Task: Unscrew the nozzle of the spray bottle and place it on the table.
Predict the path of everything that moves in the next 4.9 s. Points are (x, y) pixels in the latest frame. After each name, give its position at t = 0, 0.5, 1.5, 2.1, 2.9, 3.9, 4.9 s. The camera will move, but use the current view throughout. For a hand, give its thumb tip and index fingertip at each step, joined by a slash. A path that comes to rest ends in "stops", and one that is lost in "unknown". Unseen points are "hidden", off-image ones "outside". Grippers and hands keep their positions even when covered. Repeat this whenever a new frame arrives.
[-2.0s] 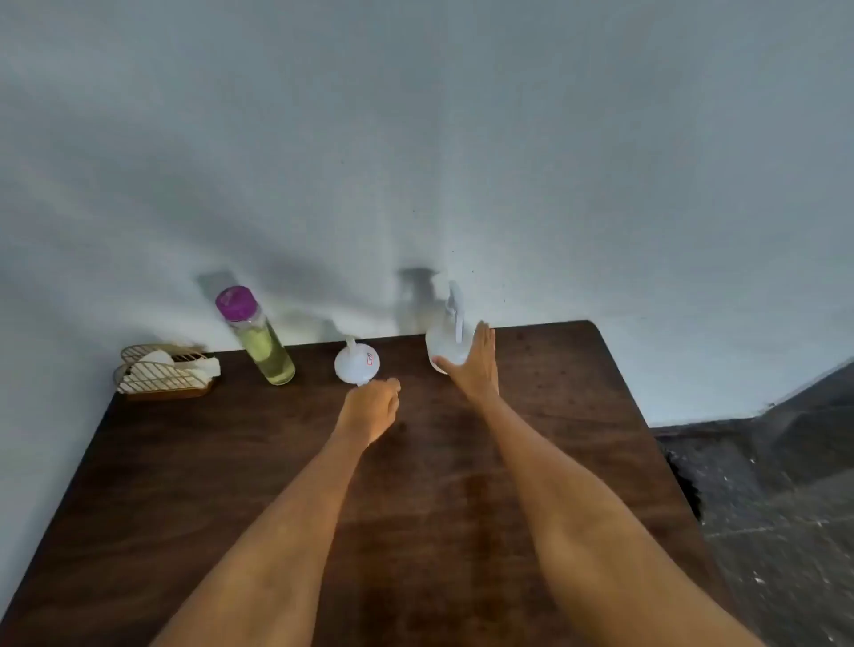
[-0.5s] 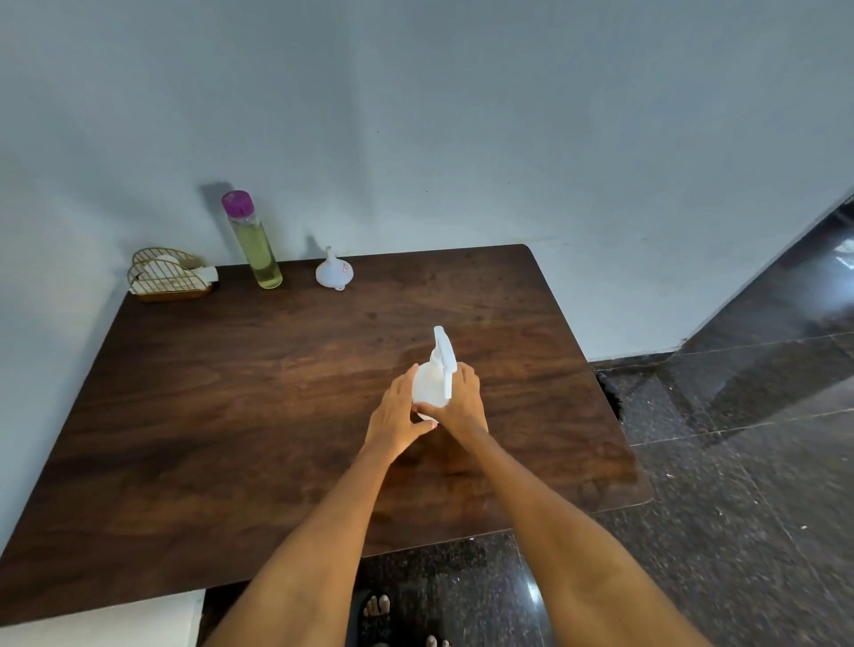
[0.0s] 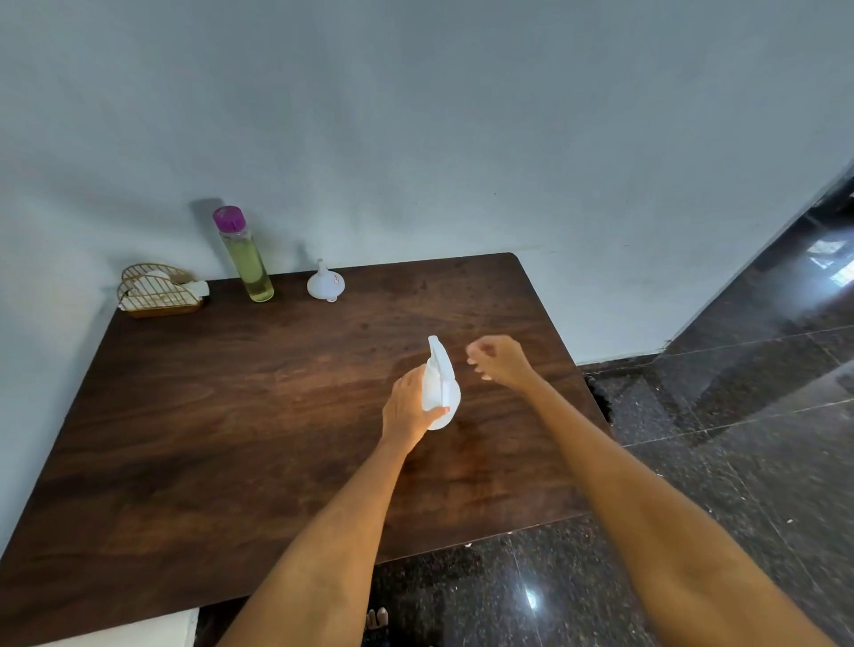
white trigger spray nozzle with tube: (439, 363) (467, 346) (450, 350) (444, 340) (440, 339) (465, 316) (556, 235)
left hand: (448, 404)/(425, 368) (450, 392)/(430, 372) (435, 378)/(433, 380) (450, 388)/(431, 373) (441, 380)/(431, 373) (450, 392)/(425, 370) (449, 391)/(424, 369)
right hand: (467, 350)/(470, 358) (433, 354)/(427, 347) (442, 372)/(449, 365) (425, 371)/(438, 351) (428, 362)/(440, 351) (440, 339)/(454, 329) (527, 249)/(528, 242)

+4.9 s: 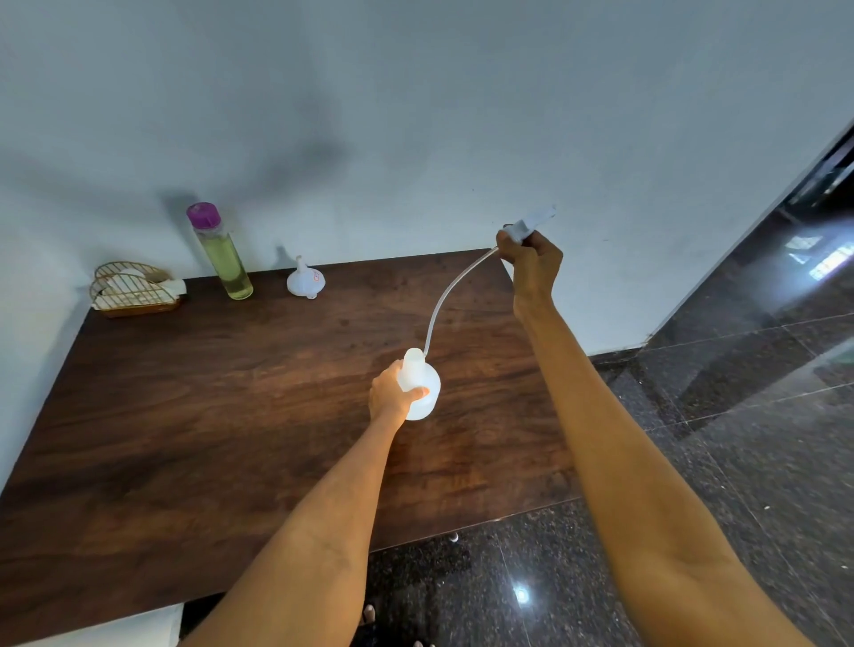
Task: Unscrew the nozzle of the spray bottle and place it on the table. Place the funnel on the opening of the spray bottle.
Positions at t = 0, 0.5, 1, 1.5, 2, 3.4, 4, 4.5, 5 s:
white trigger spray nozzle with tube: (524, 227) (533, 222) (535, 232) (540, 223) (479, 335) (489, 354) stops
left hand: (427, 385)/(403, 363) (427, 385)/(401, 363) (427, 384)/(403, 363) (426, 383)/(402, 363) (429, 390)/(404, 364) (404, 401)/(381, 392) (256, 409)/(248, 396) (253, 311)/(257, 303) (258, 314)/(260, 313)
right hand: (497, 241)/(498, 234) (503, 230)/(508, 225) (504, 233)/(515, 242) (513, 229)/(513, 247) (468, 356)/(478, 351) (411, 425)/(417, 432) (285, 350)/(292, 353) (288, 284)/(321, 263) (273, 281)/(319, 280)

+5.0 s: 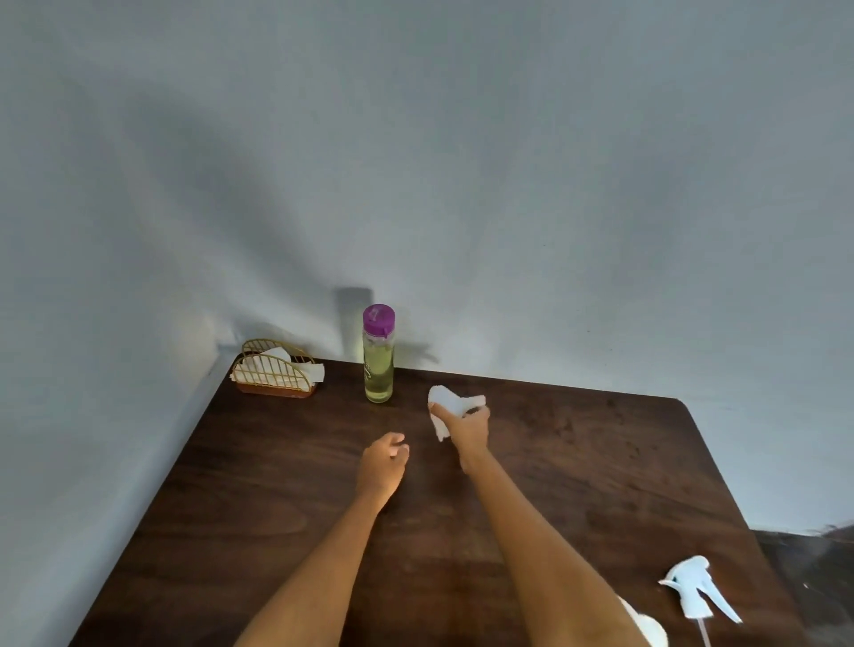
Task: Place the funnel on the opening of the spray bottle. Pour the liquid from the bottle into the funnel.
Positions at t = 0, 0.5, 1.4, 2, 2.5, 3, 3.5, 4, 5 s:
white plastic funnel: (451, 406) (413, 554) (686, 601) (652, 603) (665, 604) stops
clear bottle of yellow liquid: (379, 364) (379, 364) (379, 364) (379, 364) (379, 364) (379, 364) (376, 365) (414, 475) outside
purple bottle cap: (379, 319) (379, 319) (379, 319) (379, 319) (379, 319) (379, 319) (382, 319) (432, 431) outside
left hand: (403, 444)/(402, 437) (446, 613)/(435, 594) outside/(638, 610) (617, 637)/(593, 617) (469, 581)/(470, 579) (343, 464)/(347, 462) (325, 410)/(320, 401) (356, 487)/(353, 479) outside/(492, 569)
right hand: (430, 406)/(475, 406) (437, 580)/(454, 575) (767, 636)/outside (745, 632)/(726, 632) (580, 553)/(579, 519) (384, 438)/(406, 414) (360, 352)/(388, 343) (395, 465)/(426, 446) (426, 646)/(456, 599)

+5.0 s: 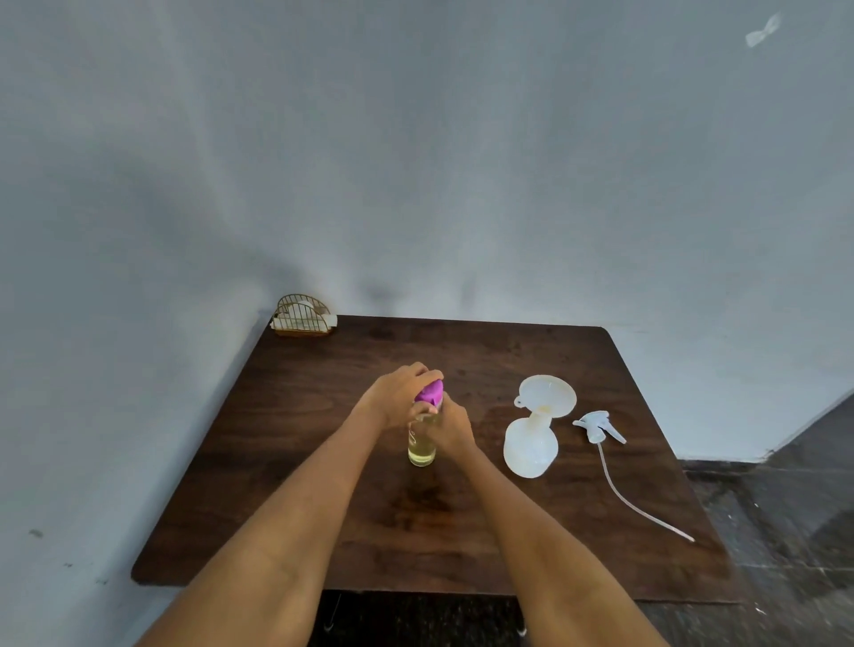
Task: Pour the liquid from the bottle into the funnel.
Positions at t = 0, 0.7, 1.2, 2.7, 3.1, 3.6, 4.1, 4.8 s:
purple bottle cap: (431, 392) (434, 389) hidden (429, 389) (429, 387) (430, 385) (374, 395) (382, 468)
left hand: (433, 401)/(441, 366) (439, 393)/(434, 374) (437, 377)/(440, 370) (430, 367)/(416, 373) (445, 405)/(433, 363) (445, 394)/(429, 353) (382, 386)/(370, 375) (400, 482)/(380, 461)

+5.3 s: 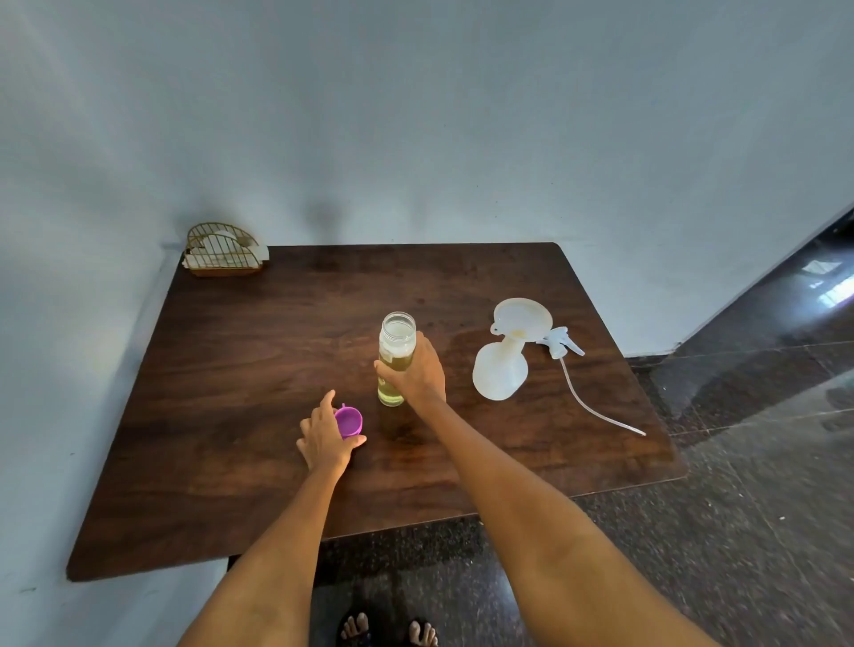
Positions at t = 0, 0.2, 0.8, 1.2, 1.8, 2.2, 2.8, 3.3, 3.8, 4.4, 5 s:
clear bottle of yellow liquid: (395, 359) (395, 359) (498, 394) (585, 354) (591, 317) (590, 315) (585, 313) (588, 316) (592, 315) stops
left hand: (367, 438)/(330, 395) (363, 436)/(321, 391) (430, 359)/(419, 350) (479, 306)/(473, 324) (492, 311)/(495, 336) (500, 309)/(497, 327) (496, 315)/(497, 323) (488, 311)/(492, 322) stops
right hand: (375, 364)/(403, 341) (376, 362)/(404, 339) (476, 384)/(506, 364) (558, 357)/(589, 341) (568, 335)/(578, 306) (565, 333)/(571, 306) (561, 332)/(565, 304) (560, 338)/(559, 304) (566, 336)/(562, 307) stops

